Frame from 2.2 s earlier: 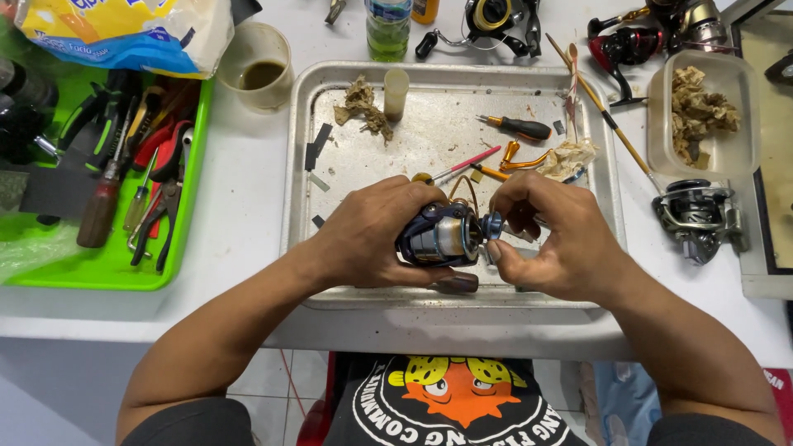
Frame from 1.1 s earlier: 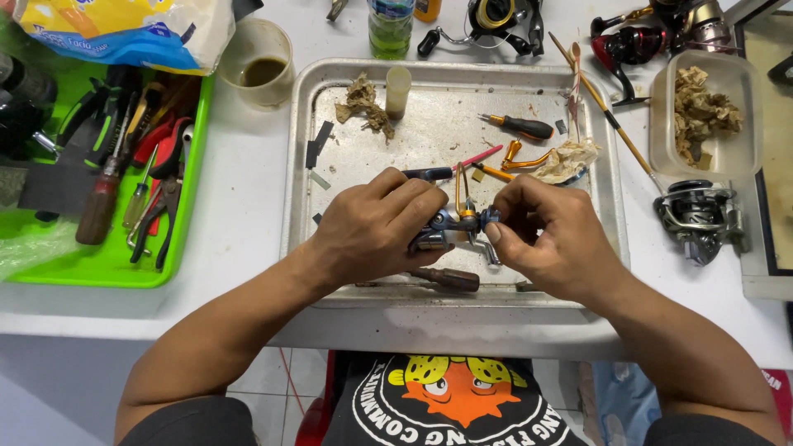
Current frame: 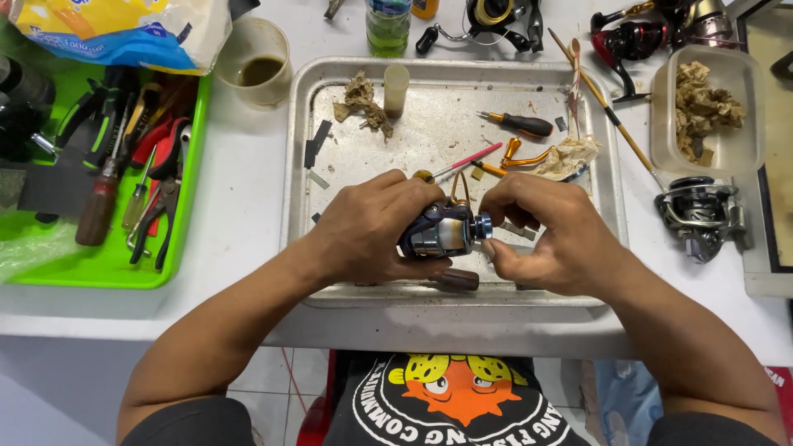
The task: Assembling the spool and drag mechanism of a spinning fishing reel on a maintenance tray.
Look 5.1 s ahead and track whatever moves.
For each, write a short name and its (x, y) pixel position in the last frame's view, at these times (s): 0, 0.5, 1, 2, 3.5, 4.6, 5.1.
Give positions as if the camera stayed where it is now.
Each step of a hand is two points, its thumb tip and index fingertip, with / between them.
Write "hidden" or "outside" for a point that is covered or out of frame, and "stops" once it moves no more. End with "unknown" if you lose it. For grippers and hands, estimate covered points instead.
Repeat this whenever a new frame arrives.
blue spinning fishing reel: (436, 233) (439, 234) (443, 233) (445, 247) (437, 228) (424, 223) (402, 208)
round drag knob: (482, 227) (485, 230) (487, 227) (496, 249) (515, 245) (539, 192) (540, 136)
left hand: (453, 268)/(444, 200) (453, 271)/(449, 204) (464, 281)/(457, 195) (463, 282)/(461, 215) (450, 276)/(429, 191) (444, 268)/(406, 182) (426, 250)/(380, 160)
right hand: (481, 243)/(483, 218) (485, 247)/(489, 219) (489, 245)/(491, 210) (497, 257)/(478, 236) (511, 263)/(498, 226) (566, 189)/(528, 173) (553, 125)/(519, 126)

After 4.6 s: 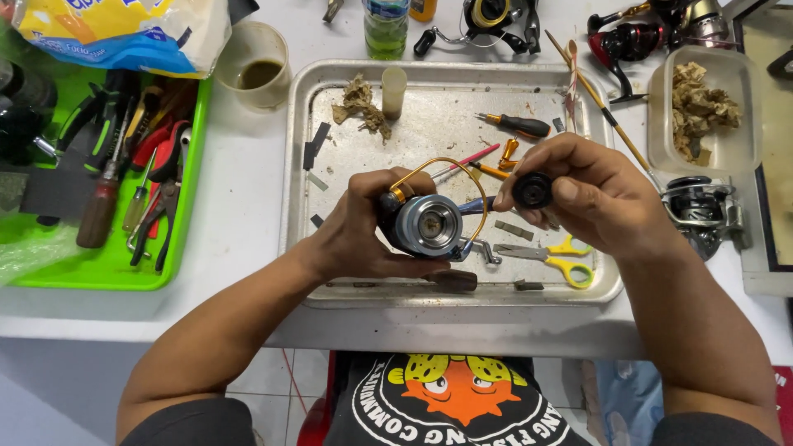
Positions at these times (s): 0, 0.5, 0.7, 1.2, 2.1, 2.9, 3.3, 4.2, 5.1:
blue spinning fishing reel: (421, 223) (399, 208) (398, 201) (414, 212) (380, 179) (423, 235) (423, 228) (408, 227) (413, 196)
round drag knob: (532, 191) (535, 136) (502, 124) (455, 121) stops
crumpled white tissue: (558, 160) (558, 160) (558, 160) (558, 160) (541, 176) (440, 224) (461, 221) hidden (450, 245)
left hand: (441, 268)/(402, 183) (423, 250)/(376, 161) (421, 236)/(375, 158) (429, 258)/(399, 169) (395, 235)/(375, 128) (442, 287)/(442, 191) (453, 267)/(434, 183) (423, 278)/(430, 177) (409, 172)/(416, 179)
right hand: (561, 189)/(524, 173) (549, 126)/(515, 127) (498, 106)/(493, 112) (450, 106)/(464, 107) (543, 188)/(554, 164) (457, 238)/(459, 227) (456, 227)/(453, 223) (443, 240)/(443, 246) (440, 200)/(441, 199)

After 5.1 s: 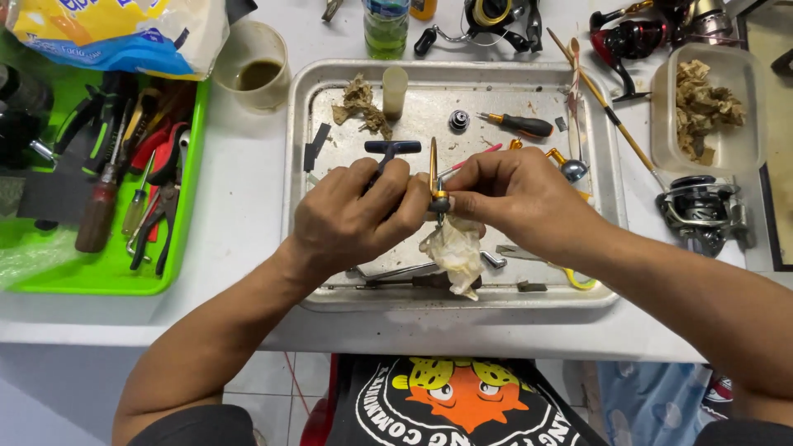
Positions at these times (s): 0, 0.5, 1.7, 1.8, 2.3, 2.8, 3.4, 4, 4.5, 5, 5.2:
blue spinning fishing reel: (415, 198) (401, 214) (404, 241) (406, 240) (415, 214) (410, 203) (416, 233) (416, 206) (409, 245) (406, 219) (414, 203)
crumpled white tissue: (455, 251) hidden (471, 252) (452, 249) (454, 261) (461, 203) (441, 217) (451, 243) (432, 211) (441, 225) (444, 248)
left hand: (410, 174)/(418, 182) (420, 261)/(420, 167) (401, 295)/(436, 193) (414, 295)/(438, 185) (450, 223)/(425, 181) (443, 245)/(412, 162) (435, 284)/(438, 183) (437, 217)/(426, 180) (420, 300)/(436, 208) (436, 253)/(418, 171) (432, 195)/(418, 183)
right hand: (442, 202)/(443, 200) (440, 224)/(435, 212) (490, 226)/(485, 211) (474, 229)/(464, 220) (450, 213)/(453, 208) (477, 185)/(470, 154) (457, 231)/(454, 213) (455, 207)/(465, 213) (450, 240)/(440, 229) (450, 200)/(460, 202) (452, 207)/(465, 220)

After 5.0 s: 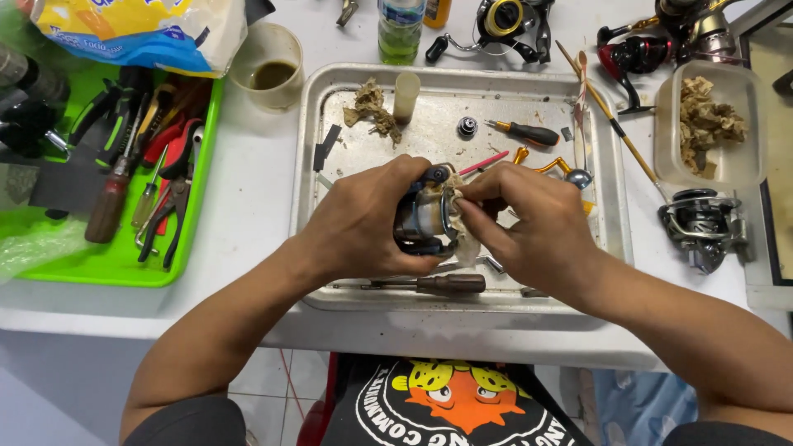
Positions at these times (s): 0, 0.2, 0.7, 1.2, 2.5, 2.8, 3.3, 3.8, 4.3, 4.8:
blue spinning fishing reel: (421, 217) (437, 200) (442, 203) (360, 161) (367, 171) (374, 176) stops
round drag knob: (467, 126) (467, 126) (467, 126) (467, 126) (484, 147) (486, 178) (486, 197) (484, 203) (525, 186) (522, 181)
crumpled white tissue: (458, 223) (460, 247) (478, 230) (543, 229) (562, 229) stops
left hand: (444, 254)/(430, 173) (443, 196)/(431, 184) (453, 208)/(422, 171) (388, 222)/(362, 104) (400, 186)/(388, 147) (368, 131)/(347, 97) (284, 85)/(265, 77) (287, 89)/(271, 86) (285, 91)/(269, 90) (272, 80)/(256, 83)
right hand: (460, 202)/(470, 205) (461, 210)/(473, 223) (457, 205)/(467, 209) (549, 219)/(552, 211) (487, 165)/(478, 137) (488, 204)/(475, 163) (493, 222)/(471, 181) (490, 227)/(463, 189) (530, 205)/(509, 167) (527, 201)/(510, 163)

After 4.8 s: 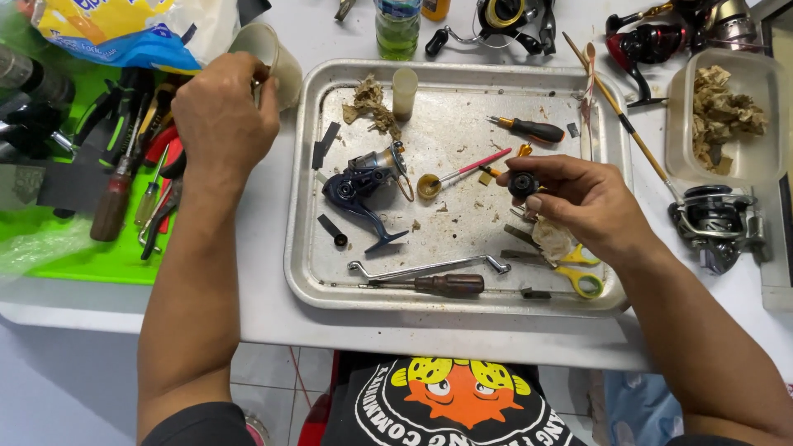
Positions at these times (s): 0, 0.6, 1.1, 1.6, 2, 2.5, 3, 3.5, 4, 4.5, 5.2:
round drag knob: (522, 185) (538, 174) (566, 180) (518, 198) (499, 205) (483, 221) (483, 229) (483, 197) (467, 210) hidden hidden
translucent plastic cup: (265, 69) (364, 105) (462, 183) (480, 205) stops
left hand: (270, 81)/(255, 85) (377, 141)/(366, 135) (458, 217)/(454, 226) (470, 232)/(461, 245) (495, 234)/(483, 189) (482, 240)/(482, 197) (479, 247)/(487, 210) (483, 257)/(467, 166) (488, 252)/(467, 178) (490, 250)/(466, 183) (493, 252)/(466, 187)
right hand: (528, 204)/(511, 164) (543, 195)/(531, 156) (566, 202)/(551, 162) (519, 224)/(517, 188) (500, 227)/(503, 190) (495, 237)/(492, 219) (484, 237)/(493, 223) (493, 215)/(493, 182) (478, 218)/(483, 204) (467, 227)/(461, 194) (476, 227)/(483, 215)

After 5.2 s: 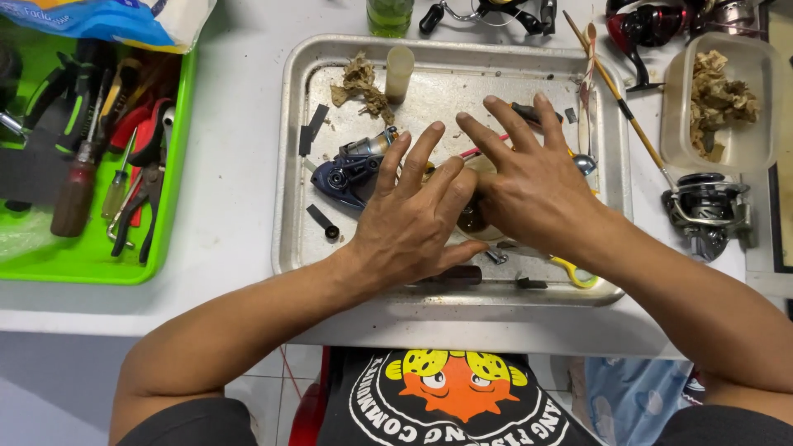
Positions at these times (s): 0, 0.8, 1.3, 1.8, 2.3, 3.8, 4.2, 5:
left hand: (493, 243)/(467, 176) (494, 243)/(471, 172) (490, 243)/(472, 176) (489, 243)/(479, 176) stops
right hand: (474, 217)/(481, 204) (472, 221)/(459, 188) (474, 219)/(467, 190) (479, 219)/(471, 195) (477, 220)/(461, 192) (484, 221)/(465, 191) (484, 213)/(469, 183) (486, 214)/(463, 186)

